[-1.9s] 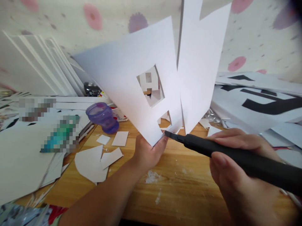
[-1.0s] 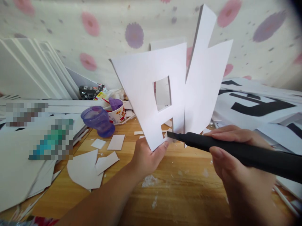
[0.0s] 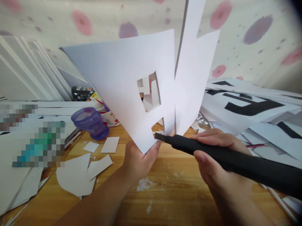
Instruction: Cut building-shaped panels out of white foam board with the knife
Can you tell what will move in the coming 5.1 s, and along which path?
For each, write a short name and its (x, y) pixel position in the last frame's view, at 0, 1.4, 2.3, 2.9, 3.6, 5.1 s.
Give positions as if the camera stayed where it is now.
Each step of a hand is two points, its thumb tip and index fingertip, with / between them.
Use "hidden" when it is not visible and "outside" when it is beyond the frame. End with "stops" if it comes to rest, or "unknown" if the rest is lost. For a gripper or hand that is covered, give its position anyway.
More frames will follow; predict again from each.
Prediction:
white foam board panel with two windows: (168, 88) (169, 102) (169, 106) (170, 105) (168, 101) (160, 101)
black utility knife: (229, 159) (242, 166) (241, 175) (241, 169) (242, 161) (242, 162)
left hand: (159, 140)/(157, 152) (161, 142)/(158, 154) (166, 143)/(161, 156) (164, 144)/(160, 157) (162, 142)/(158, 155) (157, 137)/(157, 145)
right hand: (192, 150)/(201, 143) (203, 158)/(209, 139) (198, 162)/(213, 149) unknown

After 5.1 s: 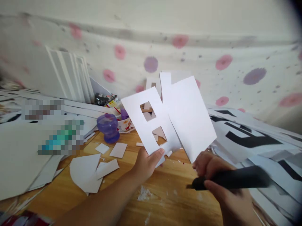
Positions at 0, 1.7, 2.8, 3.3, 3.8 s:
white foam board panel with two windows: (171, 119) (177, 139) (180, 132) stops
black utility knife: (231, 180) outside outside outside outside
left hand: (165, 149)/(163, 156) (166, 160)/(167, 159) (166, 161)/(162, 171) stops
right hand: (204, 178)/(207, 180) (285, 192)/(283, 186) outside/(241, 218) outside/(233, 219) (230, 223)/(234, 218)

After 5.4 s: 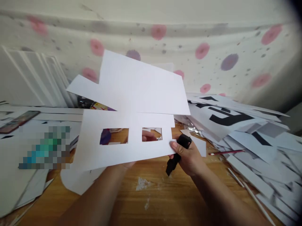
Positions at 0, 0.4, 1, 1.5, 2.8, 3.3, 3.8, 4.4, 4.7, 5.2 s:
white foam board panel with two windows: (132, 108) (140, 109) (131, 114) (133, 113) (176, 116) (195, 94) (159, 121) (161, 131) (162, 147) (160, 149)
black utility knife: (178, 154) (180, 152) (185, 156) (185, 157) (190, 149) (225, 125) (234, 138) (251, 165) (238, 174) (218, 185)
left hand: (147, 137)/(155, 137) (159, 143)/(163, 140) (151, 156)/(162, 152) (155, 142)/(153, 153) (138, 130)/(137, 129) (132, 138)/(140, 133) (153, 137)/(152, 136) (161, 144)/(161, 144) (164, 163)/(164, 167) outside/(181, 191)
right hand: (173, 141)/(172, 145) (174, 143)/(172, 144) (171, 153)/(169, 155) (170, 156)/(169, 157) (182, 139)/(186, 145) (208, 122)/(214, 123) (227, 120)/(225, 124) (221, 157)/(218, 155) (202, 171)/(205, 162) (185, 176)/(186, 171)

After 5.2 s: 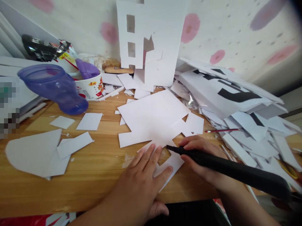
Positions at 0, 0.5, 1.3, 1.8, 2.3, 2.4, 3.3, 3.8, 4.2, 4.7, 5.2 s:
black utility knife: (229, 169) (224, 175) (204, 129) (225, 136) (219, 139) (213, 138) (201, 138) (198, 133) (197, 133) (199, 137) (208, 131)
left hand: (163, 213)/(174, 168) (171, 219)/(172, 167) (170, 213)/(172, 166) (169, 213)/(172, 166) (155, 191)/(164, 174) (151, 195)/(163, 178) (154, 185)/(161, 177) (153, 182)/(160, 176) (152, 183)/(161, 175) (152, 183)/(160, 176) (148, 178)/(154, 172)
right hand: (183, 155)/(186, 151) (185, 160)/(185, 157) (177, 147)/(177, 145) (184, 144)/(186, 139) (182, 148)/(184, 142) (178, 150)/(180, 144) (173, 152)/(173, 148) (172, 151)/(173, 147) (171, 151)/(172, 148) (177, 150)/(178, 145) (183, 143)/(184, 138)

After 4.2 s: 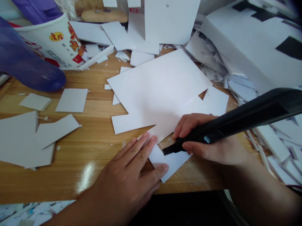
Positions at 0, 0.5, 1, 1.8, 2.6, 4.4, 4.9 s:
white foam board panel with two windows: (158, 100) (158, 100) (158, 100) (158, 100) (150, 96) (165, 86) (171, 144)
black utility knife: (234, 122) (239, 131) (258, 121) (270, 102) (261, 104) outside outside
left hand: (154, 176)/(164, 167) (154, 175)/(164, 167) (148, 173)/(157, 164) (139, 156)/(137, 139) (79, 105)/(53, 78) unknown
right hand: (181, 145)/(183, 141) (191, 145)/(195, 140) (201, 135)/(204, 128) (241, 93)/(240, 93) (240, 97)/(232, 100) (290, 89)/(263, 88) unknown

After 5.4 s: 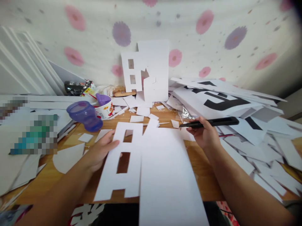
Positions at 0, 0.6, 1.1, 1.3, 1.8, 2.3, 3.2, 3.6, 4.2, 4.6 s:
white foam board panel with two windows: (156, 166) (148, 174) (168, 168) (173, 168) (171, 159) (168, 170) (163, 164) stops
black utility knife: (210, 123) (187, 111) (193, 107) (203, 118) (213, 123) (205, 125) (176, 123) (176, 123) (174, 126) (176, 131)
angular white foam offcut: (187, 134) hidden hidden hidden hidden hidden (172, 117) stops
left hand: (124, 142)/(122, 132) (115, 145)/(113, 134) (137, 140)/(137, 135) (148, 134)/(149, 135) (150, 119)/(149, 121) (133, 132)/(125, 138) (152, 157)/(151, 132) (154, 164)/(152, 133) (153, 155)/(150, 130) unknown
right hand: (197, 117)/(196, 120) (179, 107)/(179, 111) (181, 102)/(182, 106) (196, 112)/(192, 117) (203, 118)/(199, 120) (197, 120)/(193, 124) (174, 119)/(167, 123) (174, 118)/(168, 123) (159, 132)/(158, 128) (158, 137)/(157, 132)

